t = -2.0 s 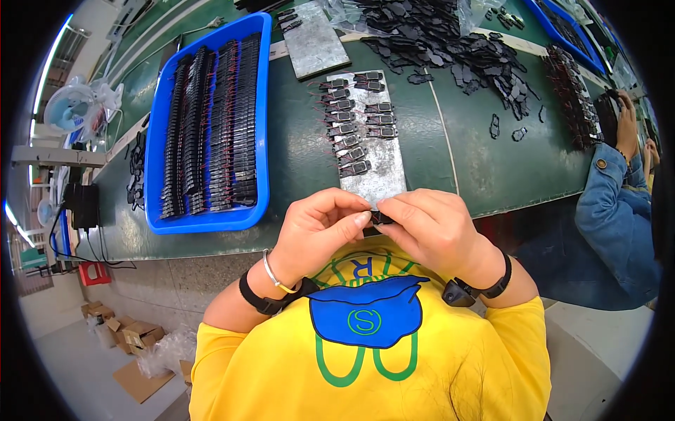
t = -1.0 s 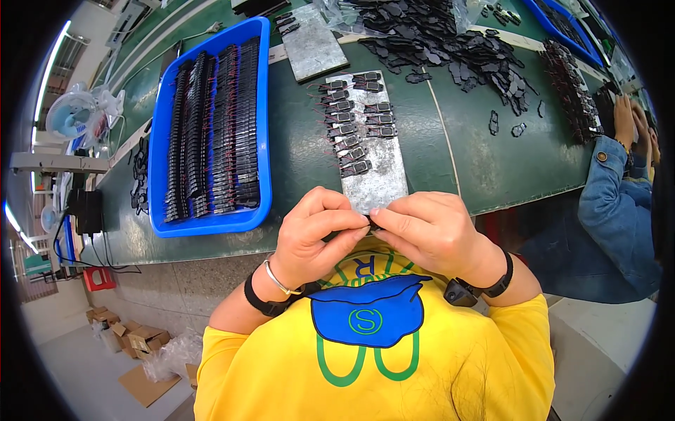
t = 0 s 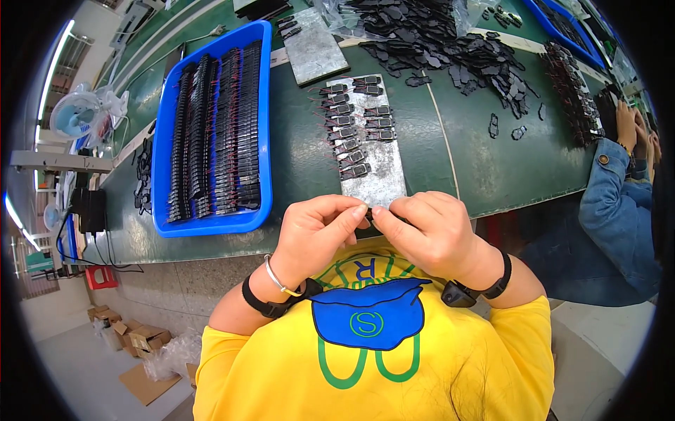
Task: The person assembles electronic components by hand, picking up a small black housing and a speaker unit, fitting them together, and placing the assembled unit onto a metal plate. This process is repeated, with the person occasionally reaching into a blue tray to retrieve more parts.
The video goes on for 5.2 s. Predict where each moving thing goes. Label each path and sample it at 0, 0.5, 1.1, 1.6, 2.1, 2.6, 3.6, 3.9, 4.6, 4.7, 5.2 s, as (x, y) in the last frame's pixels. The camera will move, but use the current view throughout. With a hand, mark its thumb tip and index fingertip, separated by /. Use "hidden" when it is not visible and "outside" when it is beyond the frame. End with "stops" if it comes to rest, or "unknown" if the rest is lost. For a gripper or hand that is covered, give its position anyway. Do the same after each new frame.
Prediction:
black speaker unit with wires: (369, 215) (366, 216) (363, 227) (361, 234) (361, 225) (370, 216) (371, 231) (383, 240) (386, 244) (388, 244) (361, 243)
flat black plastic cover: (494, 126) (494, 126) (493, 124) (468, 136) (466, 133) (421, 192) (376, 212) (375, 224) (380, 223) (388, 217) (461, 154)
left hand: (359, 210)/(364, 207) (352, 211)/(361, 212) (337, 219)/(346, 218) (335, 225)/(343, 223) (336, 220)/(346, 219) (345, 209)/(353, 212) (348, 220)/(359, 222) (357, 228)/(366, 229) (361, 239)/(369, 235) (362, 240)/(371, 236) (339, 236)/(348, 237)
right hand: (392, 227)/(382, 214) (389, 231)/(378, 211) (494, 129)/(502, 125) (479, 144)/(471, 132) (474, 140)/(473, 129) (430, 196)/(427, 177) (402, 210)/(392, 204) (394, 226)/(386, 212) (394, 229)/(389, 210) (402, 221)/(399, 205) (461, 164)/(470, 152)

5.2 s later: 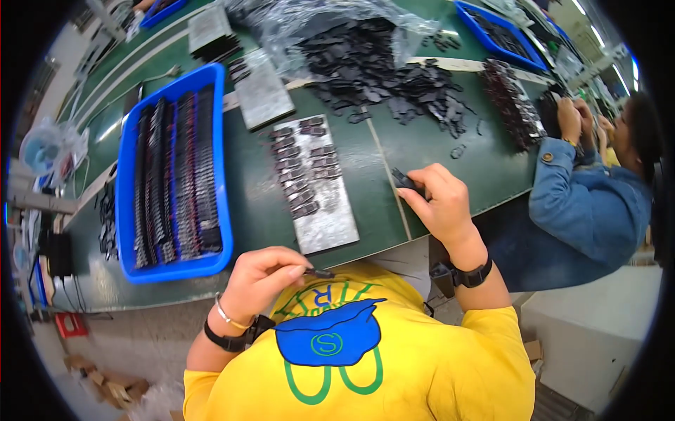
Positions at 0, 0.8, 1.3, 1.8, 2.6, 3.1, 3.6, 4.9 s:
black speaker unit with wires: (321, 274) (310, 275) (337, 240) (351, 236) (450, 68) (423, 6) (413, 19) (409, 8)
flat black plastic cover: (405, 181) (431, 168) (431, 160) stops
flat black plastic cover: (359, 117) (359, 117) (359, 117) (359, 117) (359, 117) (359, 117) (359, 117) (368, 142)
left hand: (300, 270)/(308, 269) (297, 270)/(304, 266) (317, 237)/(323, 238) (340, 231)/(344, 232) (285, 278)/(284, 280) (277, 272)/(277, 271) (278, 277)/(278, 275) (293, 271)/(290, 269)
right hand: (406, 190)/(414, 177) (428, 177)/(438, 165) (379, 246)/(391, 221) (369, 250)/(375, 230) (457, 78)/(465, 70) (422, 9)/(427, 6) (418, 21)/(420, 17) (373, 144)/(370, 135)

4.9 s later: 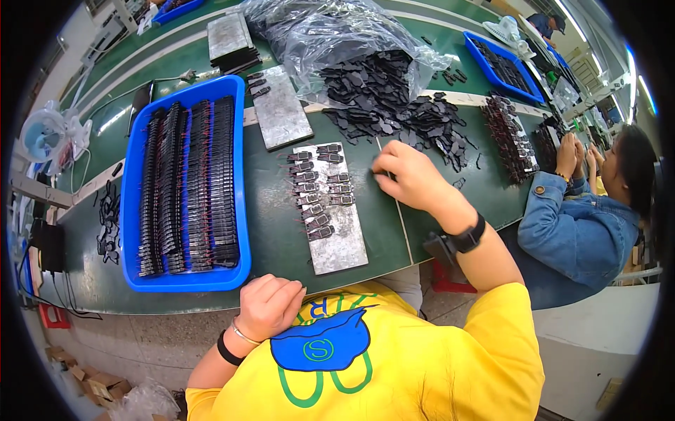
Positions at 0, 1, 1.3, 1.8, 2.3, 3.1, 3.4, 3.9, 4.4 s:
flat black plastic cover: (378, 172) hidden hidden hidden (377, 189) stops
black speaker unit with wires: (341, 200) (341, 200) (344, 201) (345, 210) (339, 256) (340, 258) (341, 257) (332, 256) (337, 252)
left hand: (300, 289)/(299, 288) (307, 288)/(306, 286) (321, 282)/(322, 274) (322, 277)/(327, 267) (319, 257)/(323, 248) (324, 260)/(323, 250) (321, 264)/(323, 254) (315, 256)/(321, 246) (323, 248)/(329, 248)
right hand: (380, 173)/(378, 164) (360, 209)/(357, 197) (350, 209)/(350, 197) (353, 215)/(354, 202) (347, 262)/(347, 245) (346, 266)/(342, 251) (347, 263)/(343, 250) (347, 267)/(339, 255) (354, 264)/(343, 252)

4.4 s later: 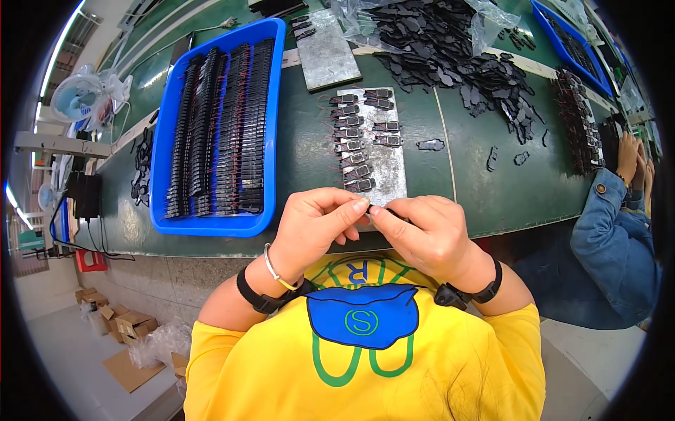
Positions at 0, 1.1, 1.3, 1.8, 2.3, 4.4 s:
flat black plastic cover: (430, 145) (432, 141) (433, 147) (430, 155) (446, 158) (374, 227)
black speaker unit with wires: (372, 209) (371, 221) (368, 223) (366, 219) (369, 214) (370, 239)
left hand: (360, 204)/(367, 204) (345, 212)/(352, 215) (343, 214)/(348, 217) (340, 212)/(346, 214) (343, 207)/(350, 211) (352, 220)/(359, 223)
right hand: (392, 227)/(380, 211) (441, 149)/(437, 133) (441, 153)/(439, 139) (442, 165)/(441, 150) (446, 177)/(447, 160) (388, 236)/(386, 219)

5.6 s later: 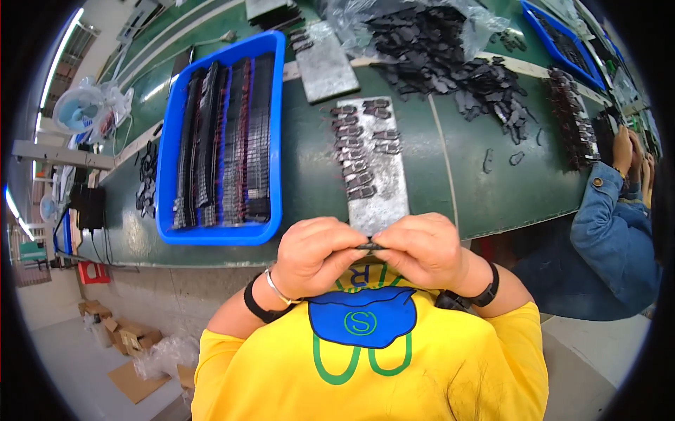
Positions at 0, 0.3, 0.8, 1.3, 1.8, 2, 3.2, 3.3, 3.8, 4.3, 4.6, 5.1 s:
flat black plastic cover: (487, 161) (487, 161) (487, 161) (487, 161) (487, 161) (487, 161) (487, 161) (487, 161) (487, 161) (487, 161) (487, 161) (523, 114)
flat black plastic cover: (369, 246) (356, 225) (360, 203) (365, 194) (367, 190) (371, 188) (380, 218) (378, 227) (209, 220) hidden hidden hidden
black speaker unit with wires: (369, 247) (356, 227) (360, 203) (365, 194) (367, 190) (371, 188) (380, 218) (378, 227) (209, 220) hidden hidden hidden
left hand: (360, 250)/(359, 242) (343, 231)/(343, 226) (347, 210)/(346, 200) (350, 200)/(350, 194) (347, 207)/(356, 182) (358, 219)/(359, 173) (359, 223)/(360, 212) (359, 233)/(361, 223) (206, 221)/(201, 217) (190, 219)/(187, 214) (188, 230)/(186, 228) (306, 270)/(308, 271)
right hand: (377, 254)/(378, 242) (367, 240)/(364, 225) (368, 213)/(364, 200) (372, 203)/(364, 195) (382, 193)/(373, 189) (388, 187)/(380, 184) (382, 227)/(387, 218) (382, 232)/(389, 225) (433, 212)/(441, 210) (514, 172)/(517, 170) (490, 173)/(499, 166) (521, 114)/(521, 110)

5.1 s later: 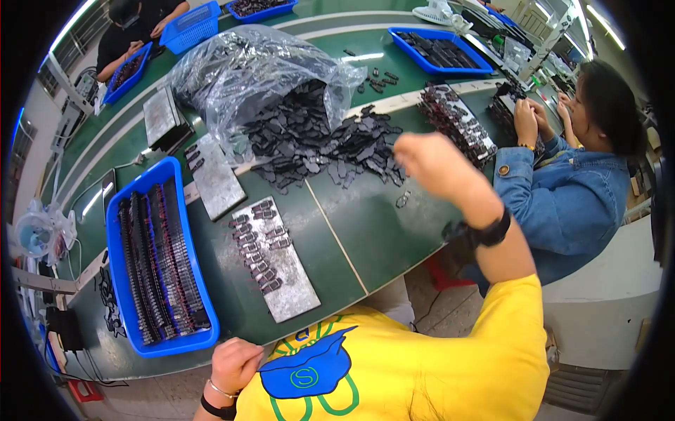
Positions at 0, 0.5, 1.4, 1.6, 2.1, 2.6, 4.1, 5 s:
black speaker unit with wires: (349, 53) (349, 53) (361, 21) (348, 70) (301, 306) (300, 309) stops
flat black plastic cover: (399, 158) (362, 71) hidden hidden hidden hidden hidden hidden
left hand: (257, 353)/(258, 353) (254, 345)/(254, 343) (263, 349)/(260, 339) (265, 344)/(261, 335) (279, 327)/(273, 307) (271, 322)/(271, 312) (276, 324)/(274, 317) (277, 314)/(283, 312)
right hand: (400, 156)/(399, 151) (369, 69)/(367, 69) (361, 24)/(366, 21) (347, 38)/(341, 30) (292, 321)/(281, 313) (290, 327)/(280, 313) (299, 324)/(283, 315) (302, 321)/(288, 316)

